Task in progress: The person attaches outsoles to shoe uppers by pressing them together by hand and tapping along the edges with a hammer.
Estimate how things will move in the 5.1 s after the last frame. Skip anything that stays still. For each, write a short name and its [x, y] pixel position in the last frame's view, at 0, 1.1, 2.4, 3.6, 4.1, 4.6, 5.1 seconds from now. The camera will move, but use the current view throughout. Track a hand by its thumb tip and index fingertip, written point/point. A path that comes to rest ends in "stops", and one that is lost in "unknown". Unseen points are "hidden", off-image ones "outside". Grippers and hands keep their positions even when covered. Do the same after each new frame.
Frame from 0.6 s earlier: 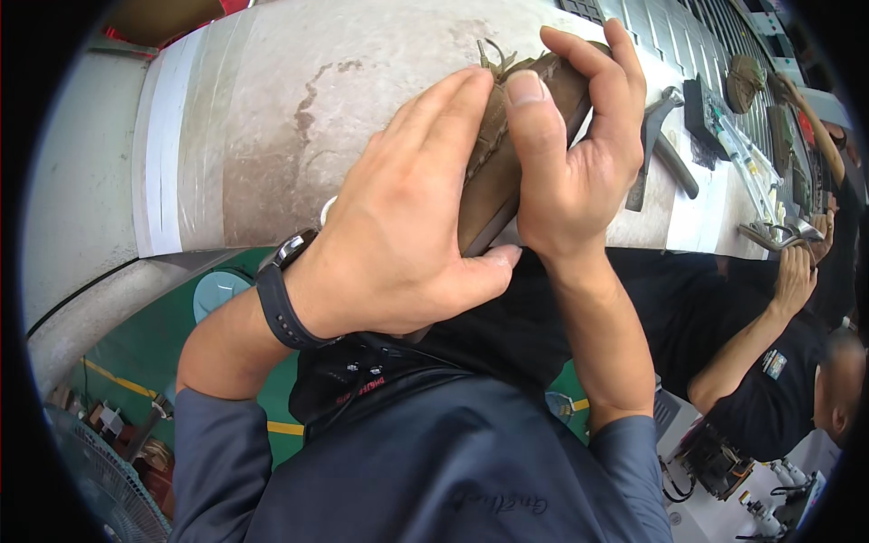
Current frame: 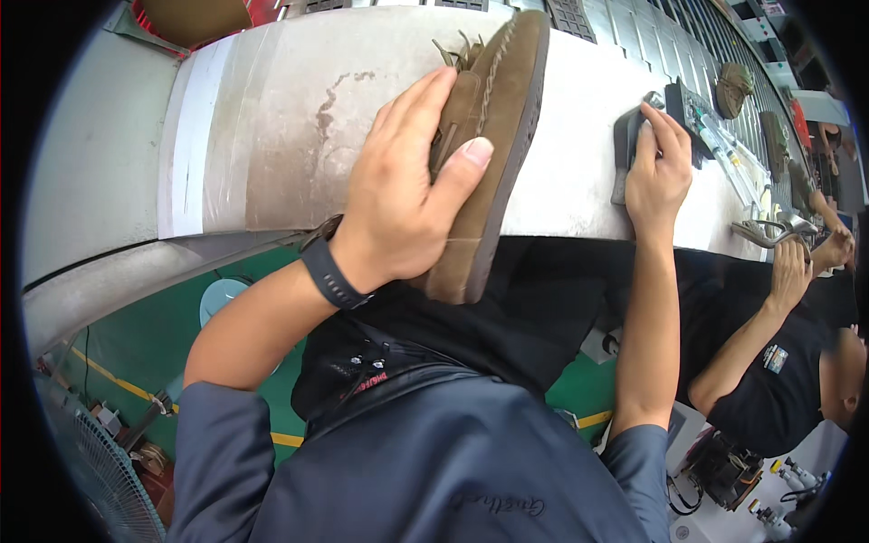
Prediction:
brown suede moccasin shoe: [489, 163] [496, 161] [488, 147] [533, 152] [496, 171] [534, 180] [543, 182]
cobbler's hammer: [633, 140] [659, 325] [643, 149] [679, 75] [628, 259] [675, 235] [659, 238]
left hand: [477, 150]/[442, 78] [495, 145]/[453, 73] [522, 124]/[475, 35] [560, 147]/[537, 35] [505, 181]/[546, 94] [500, 207]/[582, 116] [500, 205]/[580, 117]
right hand: [643, 126]/[642, 99] [586, 308]/[607, 245] [600, 102]/[590, 79] [656, 32]/[634, 35] [633, 248]/[633, 206] [685, 208]/[667, 183] [687, 209]/[673, 178]

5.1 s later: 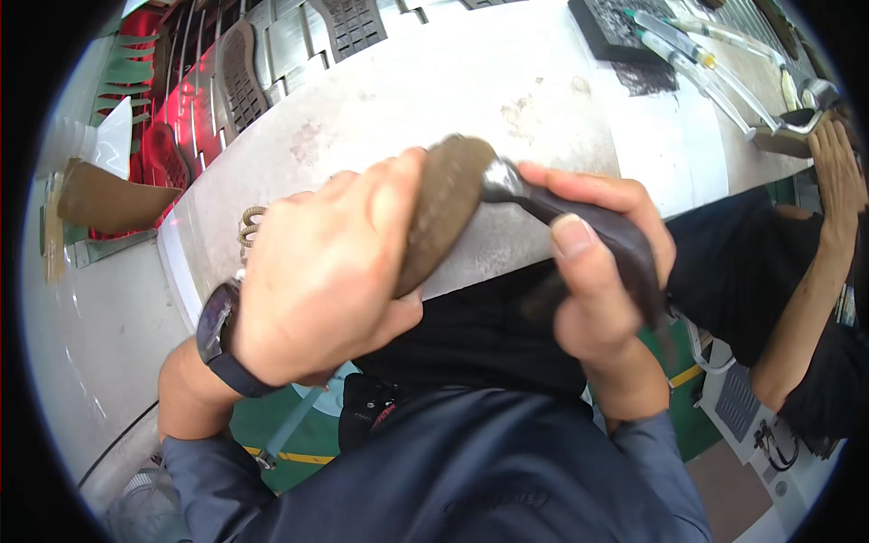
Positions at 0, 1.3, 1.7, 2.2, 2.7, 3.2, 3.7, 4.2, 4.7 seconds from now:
brown suede moccasin shoe: [414, 244] [342, 397] [327, 389] [360, 263] [355, 268] [329, 253] [327, 247] [311, 258] [314, 267]
cobbler's hammer: [604, 242] outside outside [559, 352] [558, 363] [492, 370] [523, 338] [441, 323] [380, 312]
left hand: [390, 280]/[422, 147] [450, 405]/[464, 402] [449, 425]/[466, 441] [404, 320]/[405, 225] [404, 330]/[406, 239] [406, 298]/[402, 234] [396, 289]/[396, 260] [394, 298]/[375, 258] [392, 339]/[244, 213]
right hand: [609, 204]/[583, 157] outside/[589, 513] outside/[517, 509] [564, 326]/[538, 297] [515, 362]/[501, 330] [450, 390]/[431, 326] [499, 365]/[483, 305] [389, 346]/[402, 287] [346, 329]/[370, 274]

